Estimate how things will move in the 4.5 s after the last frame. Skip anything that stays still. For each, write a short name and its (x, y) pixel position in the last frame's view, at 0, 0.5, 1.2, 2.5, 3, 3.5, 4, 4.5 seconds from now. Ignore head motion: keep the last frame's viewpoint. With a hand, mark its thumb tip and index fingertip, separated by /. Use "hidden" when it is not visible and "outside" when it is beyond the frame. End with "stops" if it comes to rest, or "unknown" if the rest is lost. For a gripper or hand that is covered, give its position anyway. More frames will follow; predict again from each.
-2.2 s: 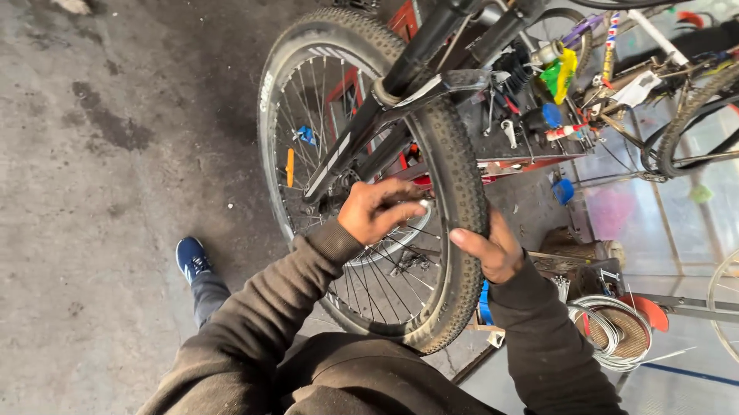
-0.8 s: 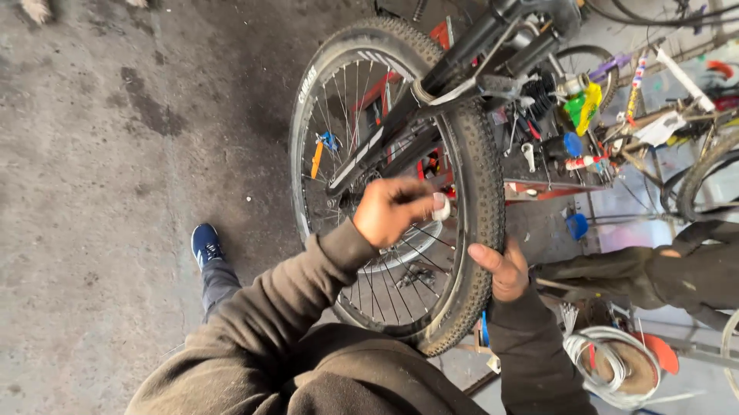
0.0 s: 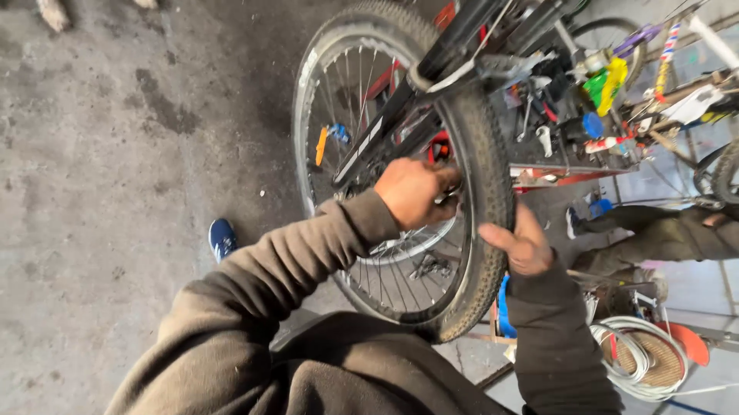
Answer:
bicycle wheel with knobby black tire and orange reflector: (400, 173) (393, 170) (389, 172) (391, 187) (376, 181) (379, 178) (389, 185) (387, 187)
small round silver spoke wrench: (448, 196) (451, 203) (442, 208) (419, 187) (424, 187) (427, 186) (434, 177) (435, 186)
left hand: (455, 208)/(454, 187) (461, 197)/(464, 199) (449, 234)/(454, 194) (418, 183)/(422, 169) (428, 193)/(429, 172) (442, 206)/(436, 176) (438, 194)/(439, 162) (433, 198)/(440, 180)
right hand: (478, 228)/(479, 193) (469, 232)/(466, 206) (464, 218)/(475, 181) (443, 239)/(443, 203) (443, 223)/(442, 192) (446, 238)/(452, 191) (458, 211)/(459, 175) (470, 222)/(469, 192)

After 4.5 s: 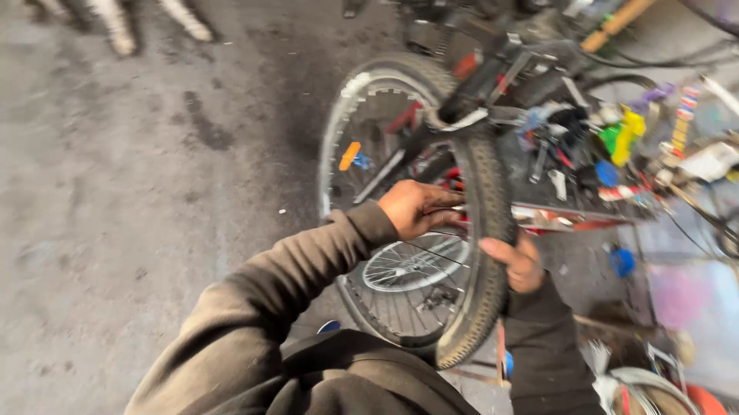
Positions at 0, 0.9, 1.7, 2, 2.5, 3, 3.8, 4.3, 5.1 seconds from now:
small round silver spoke wrench: (460, 209) (462, 221) (455, 213) (458, 211) (453, 214) (444, 217) (457, 211) (456, 189) (458, 210)
left hand: (457, 219)/(464, 204) (460, 219)/(468, 210) (460, 230)/(459, 197) (465, 225)/(465, 200) (454, 225)/(458, 207) (443, 222)/(452, 208) (467, 231)/(463, 200) (461, 206)/(460, 179) (461, 219)/(462, 190)
right hand: (490, 246)/(490, 219) (478, 257)/(473, 229) (476, 237)/(480, 211) (474, 241)/(482, 210) (465, 238)/(471, 212) (449, 240)/(455, 214) (469, 239)/(478, 215) (470, 252)/(476, 228) (473, 254)/(480, 222)

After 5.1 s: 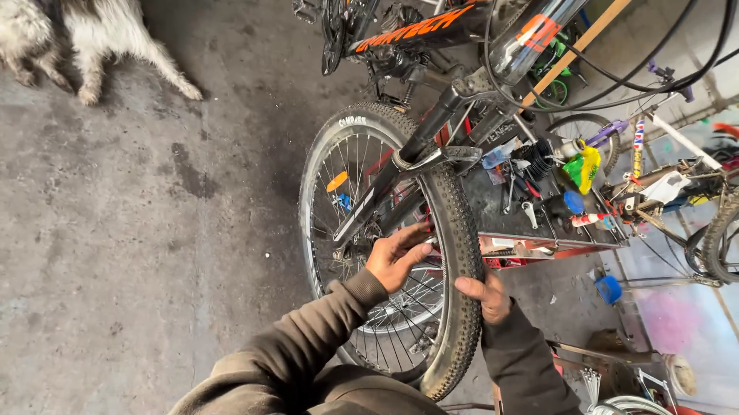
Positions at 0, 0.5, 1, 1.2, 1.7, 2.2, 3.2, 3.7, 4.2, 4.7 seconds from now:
bicycle wheel with knobby black tire and orange reflector: (390, 250) (386, 255) (393, 236) (395, 240) (389, 237) (390, 229) (390, 228) (383, 230) (386, 228) (390, 229)
small round silver spoke wrench: (431, 242) (431, 242) (436, 244) (434, 244) (435, 250) (427, 240) (436, 246) (440, 248) (436, 256) (427, 253)
left hand: (434, 251)/(433, 223) (431, 240)/(436, 244) (443, 255)/(438, 238) (440, 260)/(443, 242) (441, 248)/(444, 238) (432, 257)/(429, 232) (440, 262)/(436, 245) (443, 253)/(447, 250) (434, 252)/(439, 242) (433, 266)/(431, 242)
right hand: (450, 284)/(455, 252) (450, 288)/(445, 253) (456, 276)/(465, 242) (457, 279)/(459, 257) (449, 292)/(447, 266) (462, 280)/(461, 233) (467, 275)/(473, 247) (453, 277)/(452, 253) (449, 287)/(453, 260) (458, 300)/(459, 279)

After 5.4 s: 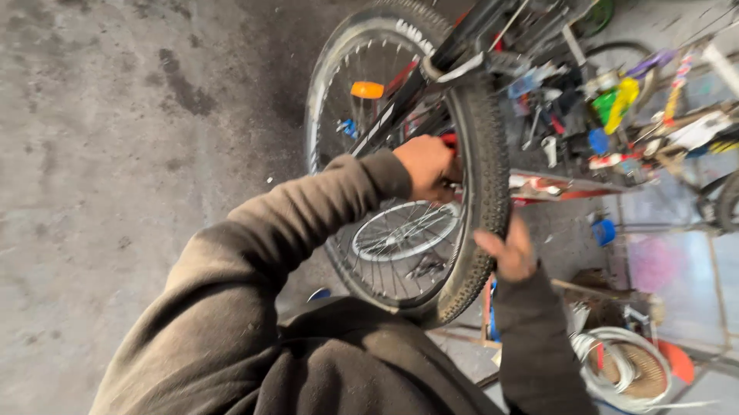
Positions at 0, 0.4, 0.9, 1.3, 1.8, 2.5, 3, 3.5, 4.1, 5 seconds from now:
small round silver spoke wrench: (457, 188) (463, 187) (459, 184) (457, 204) (454, 176) (454, 176) (452, 191) (456, 190) (453, 176) (449, 184)
left hand: (450, 195)/(453, 183) (465, 180)/(468, 175) (456, 189)/(468, 176) (459, 223)/(466, 191) (455, 191)/(456, 162) (457, 186)/(461, 171) (451, 195)/(461, 178) (456, 194)/(457, 179) (456, 192)/(454, 165) (458, 179)/(463, 173)
right hand: (482, 237)/(486, 202) (475, 221)/(479, 196) (479, 225)/(477, 197) (484, 241)/(494, 207) (485, 224)/(490, 191) (476, 228)/(479, 194) (478, 239)/(482, 208) (469, 234)/(469, 200) (471, 219)/(484, 182) (463, 223)/(464, 193)

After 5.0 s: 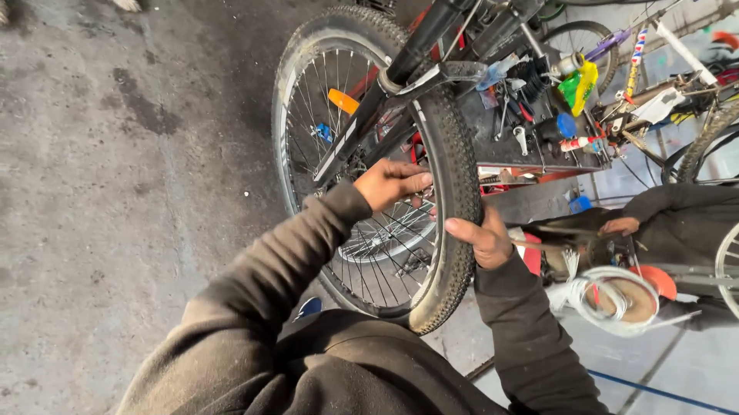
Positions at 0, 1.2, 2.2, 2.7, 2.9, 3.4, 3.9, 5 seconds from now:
small round silver spoke wrench: (425, 188) (422, 211) (426, 186) (432, 192) (426, 197) (424, 193) (423, 171) (424, 189)
left hand: (433, 183)/(437, 175) (430, 226)/(431, 193) (429, 194)/(429, 181) (431, 203)/(436, 183) (429, 204)/(432, 179) (432, 213)/(428, 180) (424, 189)/(425, 161) (421, 185)/(430, 172)
right hand: (443, 226)/(441, 195) (449, 207)/(453, 171) (457, 211)/(462, 182) (459, 210)/(467, 180) (456, 216)/(463, 191) (447, 220)/(454, 189) (454, 235)/(443, 201) (446, 224)/(435, 203)

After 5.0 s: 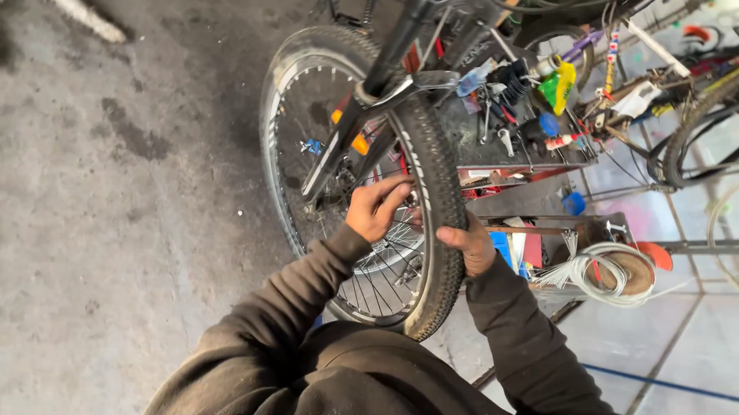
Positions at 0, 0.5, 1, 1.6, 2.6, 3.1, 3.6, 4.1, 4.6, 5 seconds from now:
small round silver spoke wrench: (411, 196) (409, 200) (414, 189) (417, 195) (409, 199) (407, 178) (407, 192) (410, 200) (413, 200) (401, 193)
left hand: (407, 192)/(415, 179) (418, 217)/(412, 189) (417, 203)/(411, 184) (421, 193)/(424, 185) (419, 211)/(414, 187) (414, 193)/(408, 172) (407, 205)/(406, 191) (414, 209)/(419, 195) (416, 193)/(420, 185) (412, 207)/(404, 180)
right hand: (434, 229)/(423, 208) (444, 216)/(449, 184) (442, 219)/(444, 190) (441, 225)/(440, 193) (436, 230)/(442, 202) (421, 239)/(426, 201) (438, 229)/(439, 199) (441, 232)/(445, 199) (432, 236)/(429, 203) (442, 247)/(442, 217)

